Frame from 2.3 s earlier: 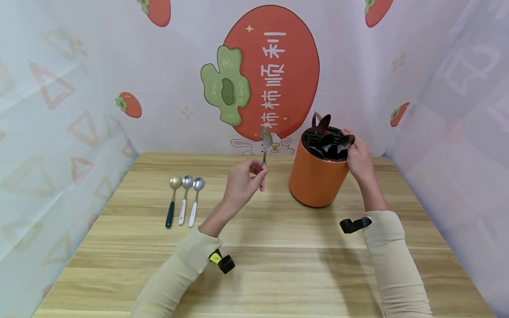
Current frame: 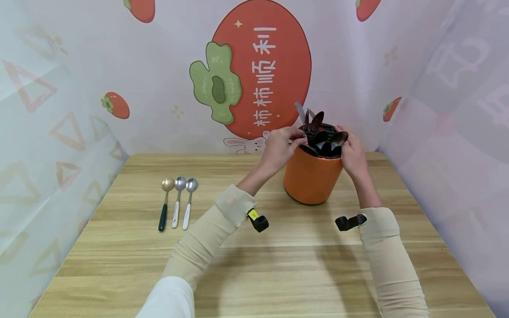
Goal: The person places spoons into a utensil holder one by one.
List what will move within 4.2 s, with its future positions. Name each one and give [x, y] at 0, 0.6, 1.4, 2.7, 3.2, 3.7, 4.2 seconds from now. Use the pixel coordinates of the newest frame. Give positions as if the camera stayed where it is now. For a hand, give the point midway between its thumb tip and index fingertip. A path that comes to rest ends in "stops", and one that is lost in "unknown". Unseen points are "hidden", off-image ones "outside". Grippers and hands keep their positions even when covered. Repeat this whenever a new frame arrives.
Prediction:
left hand: [303, 139] [284, 149] [257, 168] [204, 199] [182, 206] stops

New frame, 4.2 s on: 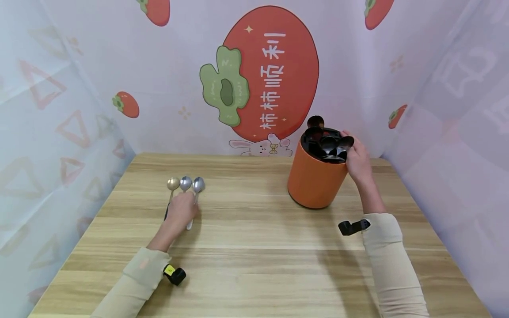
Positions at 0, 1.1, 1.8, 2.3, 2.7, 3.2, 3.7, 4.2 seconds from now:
white-handled oval silver spoon: [195, 202] [217, 195] [239, 192] [254, 183] [262, 176] [272, 165] [287, 152] [302, 138]
left hand: [187, 208] [215, 200] [235, 198] [249, 190] [256, 182] [268, 171] [284, 158] [299, 144]

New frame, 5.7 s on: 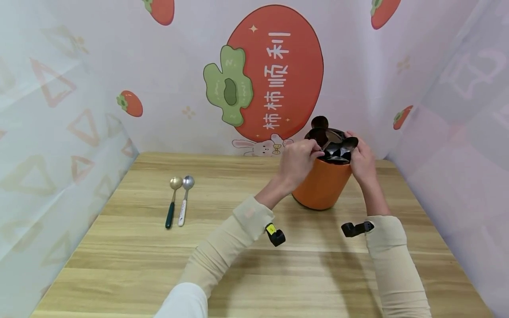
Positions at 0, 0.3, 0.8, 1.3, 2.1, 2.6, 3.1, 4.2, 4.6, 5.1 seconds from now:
left hand: [320, 152] [315, 152] [297, 156] [280, 162] [237, 181] [211, 191] [186, 198] [180, 206] [179, 207] [184, 204]

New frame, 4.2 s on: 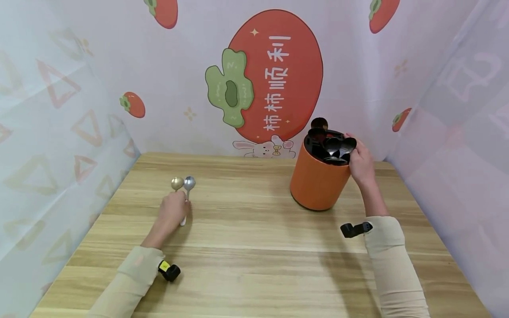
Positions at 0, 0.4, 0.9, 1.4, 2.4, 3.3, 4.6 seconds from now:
round silver spoon with patterned white handle: [186, 201] [188, 201] [191, 198] [196, 193] [215, 184] [248, 174] [301, 146]
left hand: [181, 206] [180, 207] [185, 204] [192, 197] [211, 189] [240, 181] [295, 154]

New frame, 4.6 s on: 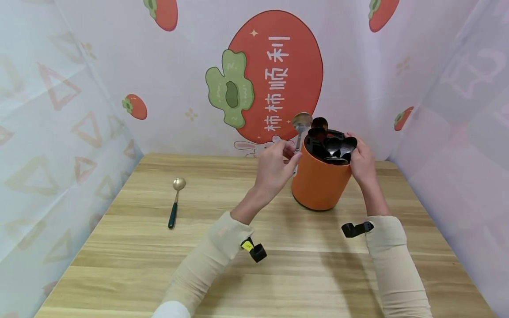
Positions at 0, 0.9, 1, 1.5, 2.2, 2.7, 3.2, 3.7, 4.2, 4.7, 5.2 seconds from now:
round silver spoon with patterned white handle: [298, 146] [325, 136] [325, 139] hidden hidden hidden hidden hidden hidden hidden hidden
left hand: [295, 154] [323, 138] [323, 141] [317, 150] [292, 155] [270, 162] [247, 173] [222, 186] [198, 199] [174, 201] [166, 210]

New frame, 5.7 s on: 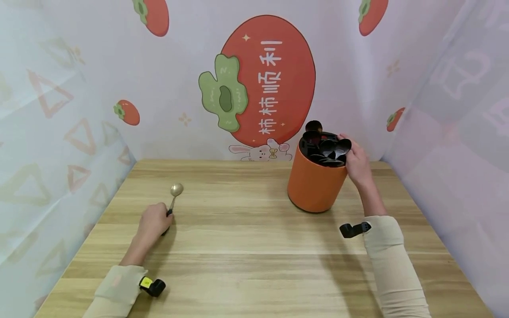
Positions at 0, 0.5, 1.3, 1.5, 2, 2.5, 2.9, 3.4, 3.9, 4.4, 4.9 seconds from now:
green-handled gold spoon: [170, 209] [176, 201] [189, 193] [195, 192] [217, 188] [245, 176] [270, 165] [299, 141] [318, 125] [322, 137] hidden
left hand: [163, 219] [168, 210] [186, 204] [192, 204] [212, 200] [239, 188] [263, 176] [293, 154] [312, 136] [316, 144] [300, 155]

